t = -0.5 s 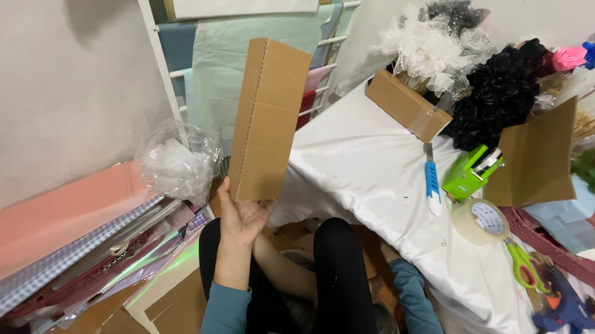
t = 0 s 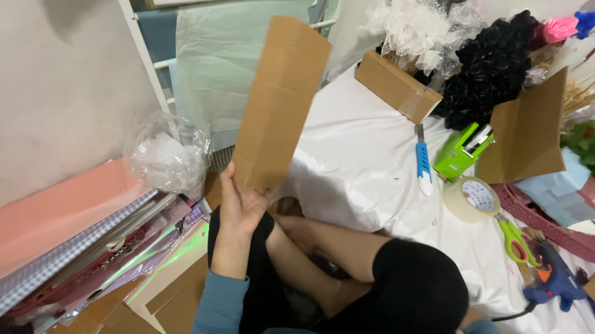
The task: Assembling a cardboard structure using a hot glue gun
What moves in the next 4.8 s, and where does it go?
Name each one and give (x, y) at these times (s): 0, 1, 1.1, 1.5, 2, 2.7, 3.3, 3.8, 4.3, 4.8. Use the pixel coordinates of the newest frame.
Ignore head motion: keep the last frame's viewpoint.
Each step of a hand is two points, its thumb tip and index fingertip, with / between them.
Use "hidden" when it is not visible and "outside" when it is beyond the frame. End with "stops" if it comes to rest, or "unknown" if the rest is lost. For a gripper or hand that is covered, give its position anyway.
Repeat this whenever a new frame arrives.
long narrow cardboard box: (279, 104) (342, 129) (340, 128) (325, 118) (301, 110) (325, 118) (325, 121) (323, 124) (331, 125) (335, 125)
green tape dispenser: (463, 151) (466, 150) (467, 151) (495, 152) (415, 114) (384, 126) stops
left hand: (232, 156)/(253, 154) (333, 167)/(326, 152) (333, 165)/(325, 150) (299, 159)/(291, 145) (288, 153)/(276, 141) (324, 159)/(314, 139) (322, 163)/(314, 141) (320, 168)/(313, 145) (333, 171)/(323, 146) (334, 172)/(325, 149)
right hand: (497, 304)/(482, 295) (451, 160)/(475, 182) (448, 160)/(473, 181) (513, 154)/(520, 165) (435, 127)/(435, 124) (407, 119)/(407, 122) (413, 127)/(424, 114) (412, 180)/(418, 176) (406, 167)/(408, 166) (392, 173)/(390, 173)

